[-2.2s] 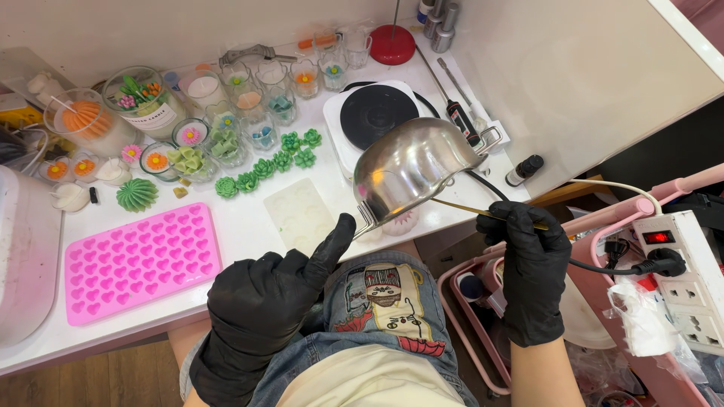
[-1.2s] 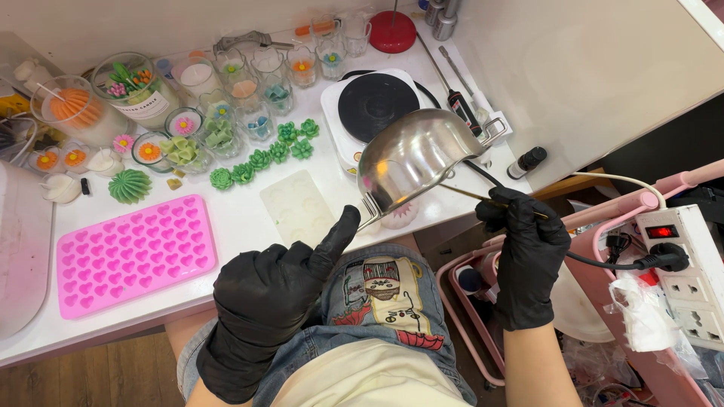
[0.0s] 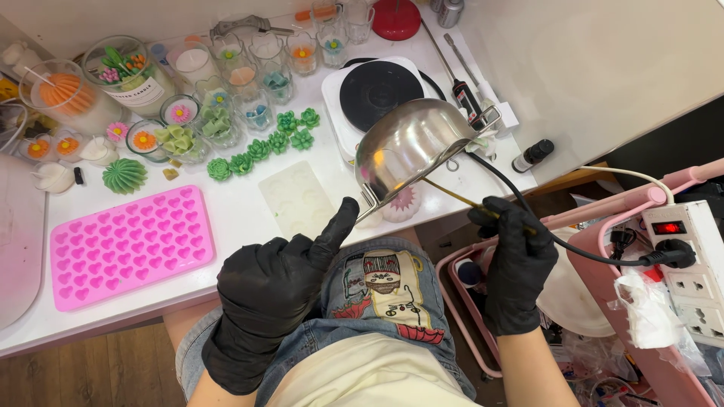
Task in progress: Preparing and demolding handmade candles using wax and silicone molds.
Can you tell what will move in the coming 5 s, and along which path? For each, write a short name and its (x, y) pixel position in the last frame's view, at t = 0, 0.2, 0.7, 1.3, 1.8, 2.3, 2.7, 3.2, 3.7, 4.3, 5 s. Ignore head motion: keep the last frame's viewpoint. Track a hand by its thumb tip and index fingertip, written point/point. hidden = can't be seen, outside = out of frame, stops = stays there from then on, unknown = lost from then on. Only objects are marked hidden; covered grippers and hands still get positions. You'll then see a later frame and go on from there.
long gold spoon: (469, 202) (439, 235) (425, 238) (429, 243) (428, 242) (423, 243) (406, 244) (491, 186) (469, 195) (470, 194) (462, 198)
left hand: (317, 241)/(342, 196) (315, 244)/(345, 197) (320, 241)/(343, 198) (322, 243)/(346, 201) (322, 245)/(347, 202) (317, 247)/(351, 203) (303, 255)/(353, 204) (307, 250)/(352, 204) (307, 244)/(351, 201) (312, 241)/(348, 202) (316, 238)/(341, 198)
right hand: (504, 219)/(493, 207) (454, 254)/(459, 242) (441, 276)/(426, 258) (444, 280)/(431, 263) (444, 277)/(433, 261) (431, 274)/(422, 258) (421, 282)/(411, 261) (520, 202)/(504, 191) (504, 197)/(488, 193) (505, 192)/(490, 188) (509, 200)/(493, 198)

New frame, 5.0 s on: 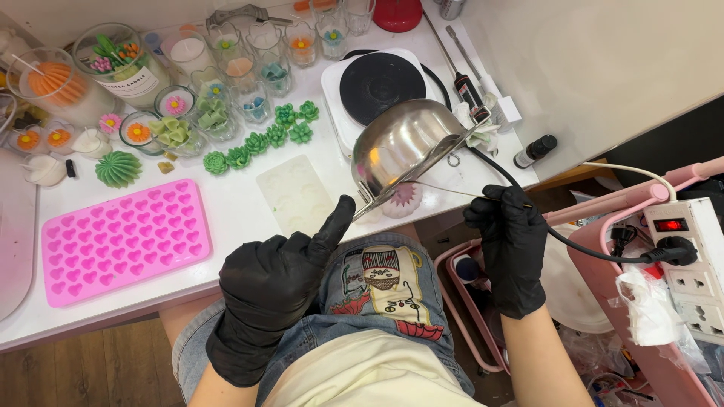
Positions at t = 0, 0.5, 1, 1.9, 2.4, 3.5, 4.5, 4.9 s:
stainless steel melting pot: (407, 147) (406, 146) (399, 141) (393, 134) stops
left hand: (315, 234)/(341, 193) (318, 239)/(340, 198) (324, 231)/(335, 194) (334, 227)/(330, 189) (332, 224)/(328, 186) (328, 226)/(339, 190) (331, 224)/(330, 189) (331, 224)/(330, 188)
right hand: (512, 196)/(496, 194) (513, 210)/(494, 205) (518, 213)/(499, 205) (511, 215)/(496, 207) (510, 214)/(496, 207) (498, 211)/(485, 207) (506, 218)/(491, 214) (507, 217)/(493, 213)

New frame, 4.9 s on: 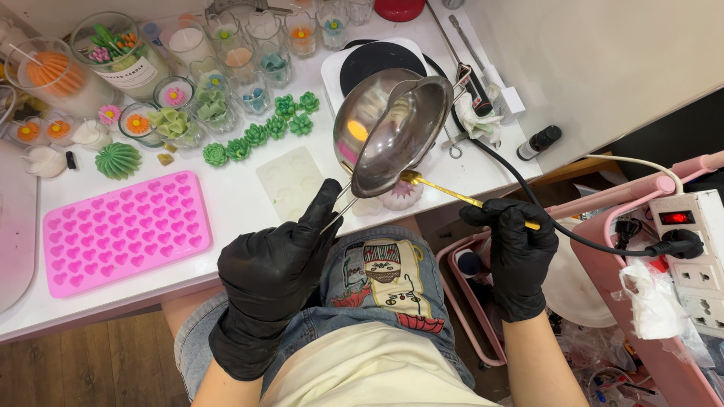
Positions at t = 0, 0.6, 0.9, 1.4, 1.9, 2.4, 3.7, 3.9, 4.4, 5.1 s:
stainless steel melting pot: (393, 130) (393, 133) (391, 130) (392, 127) (391, 128) (390, 127) (415, 133) (423, 131) (426, 129) (434, 136)
long gold spoon: (468, 200) (466, 204) (465, 207) (466, 204) (466, 205) (477, 200) (471, 172) (475, 163) (461, 178) (477, 163)
left hand: (329, 219)/(328, 182) (332, 220)/(331, 183) (332, 218)/(330, 182) (335, 218)/(330, 181) (334, 218)/(329, 180) (334, 218)/(328, 180) (312, 225)/(348, 184) (310, 225)/(349, 183) (307, 227)/(349, 181) (316, 217)/(353, 185)
right hand: (508, 212)/(494, 209) (505, 219)/(493, 214) (503, 222)/(494, 215) (505, 220)/(496, 214) (504, 219)/(491, 212) (520, 212)/(499, 207) (509, 178)/(487, 169) (512, 167)/(491, 159) (506, 175)/(489, 172) (501, 162)/(484, 159)

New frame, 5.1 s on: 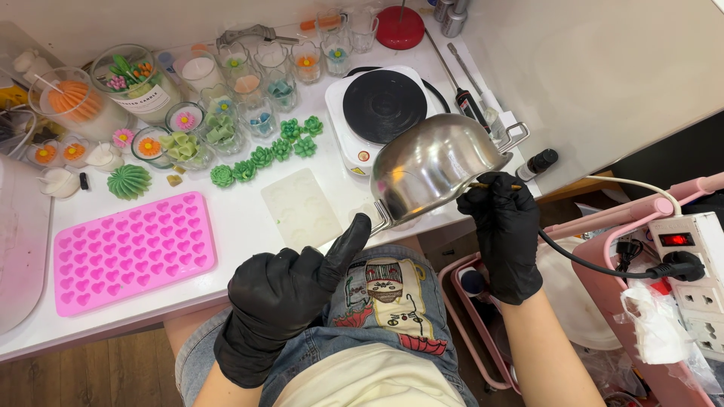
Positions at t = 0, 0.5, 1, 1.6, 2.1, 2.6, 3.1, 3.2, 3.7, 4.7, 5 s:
stainless steel melting pot: (436, 164) (431, 159) (416, 148) (394, 138) (383, 135) (343, 125) (344, 126) (349, 123) (393, 98) (409, 91) (409, 91)
long gold spoon: (480, 185) (485, 179) (468, 197) (471, 196) (474, 198) (458, 208) (472, 204) (472, 206) (483, 204) (441, 100) (441, 100)
left hand: (322, 240)/(359, 211) (309, 249)/(354, 207) (317, 234)/(344, 201) (333, 230)/(324, 196) (331, 228)/(319, 193) (315, 233)/(287, 194) (317, 232)/(289, 191) (322, 228)/(294, 186) (353, 176)/(343, 148) (232, 232)/(250, 213) (211, 258)/(228, 255)
right hand: (503, 185)/(487, 181) (520, 184)/(503, 179) (514, 196)/(497, 192) (516, 194)/(498, 189) (518, 196)/(500, 194) (487, 204)/(479, 201) (514, 202)/(500, 199) (512, 204)/(498, 201) (523, 196)/(506, 194) (523, 59)/(515, 45) (556, 86)/(547, 76)

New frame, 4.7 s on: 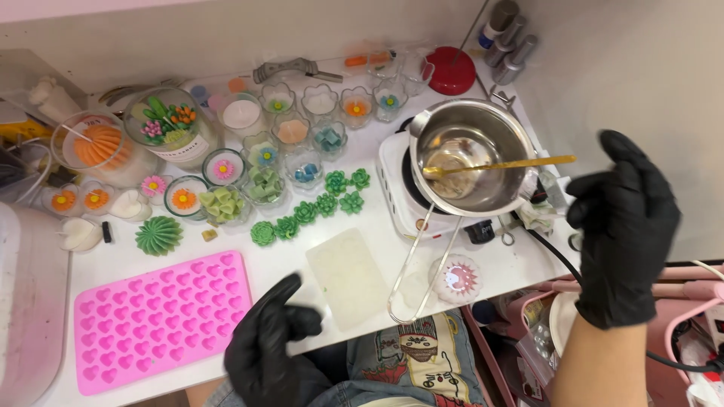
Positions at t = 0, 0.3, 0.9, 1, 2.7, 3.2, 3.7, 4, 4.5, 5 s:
small yellow wax chunk: (209, 235) (209, 235) (209, 235) (209, 235) (225, 237) (226, 231) (204, 231) (410, 198) (450, 200) (450, 200)
left hand: (282, 313)/(296, 285) (257, 338)/(272, 330) (317, 321)/(313, 319) (317, 322)/(315, 320) (211, 243)/(202, 234) (216, 241)/(192, 231) (197, 239)/(182, 231) (388, 217)/(387, 178) (368, 200)/(362, 174) (283, 324)/(284, 342)
right hand: (613, 166)/(601, 144) (641, 193)/(626, 173) (605, 194)/(605, 180) (579, 208)/(581, 186) unknown

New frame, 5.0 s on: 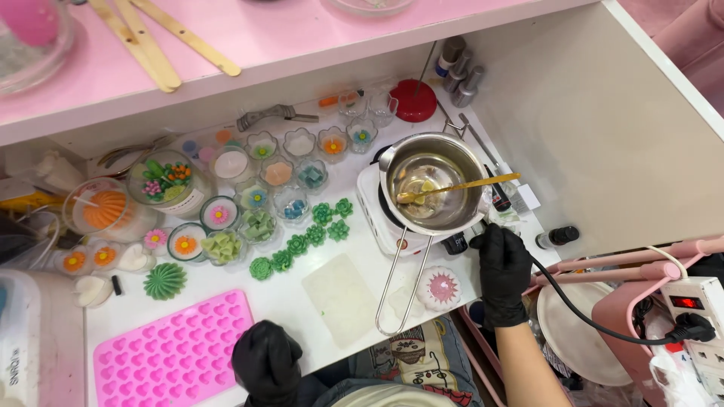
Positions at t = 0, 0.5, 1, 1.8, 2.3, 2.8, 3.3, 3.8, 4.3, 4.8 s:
long gold spoon: (459, 187) (459, 187) (459, 187) (459, 187) (459, 187) (459, 187) (459, 187) (451, 194) (473, 165) (470, 159)
left hand: (280, 335)/(284, 352) (267, 327)/(284, 346) (299, 319)/(296, 324) (329, 320)/(319, 328) (293, 283)/(282, 284) (417, 167)/(418, 162) (308, 273)/(313, 259) (289, 310)/(303, 312) (300, 304)/(306, 303) (313, 300)/(314, 296)
right hand: (492, 234)/(486, 234) (496, 225)/(482, 239) (497, 223)/(484, 236) (492, 223)/(482, 236) (488, 226)/(478, 237) (482, 232)/(471, 236) (529, 196)/(526, 177) (467, 200)/(458, 180) (502, 163)/(493, 158) (492, 152)/(482, 156)

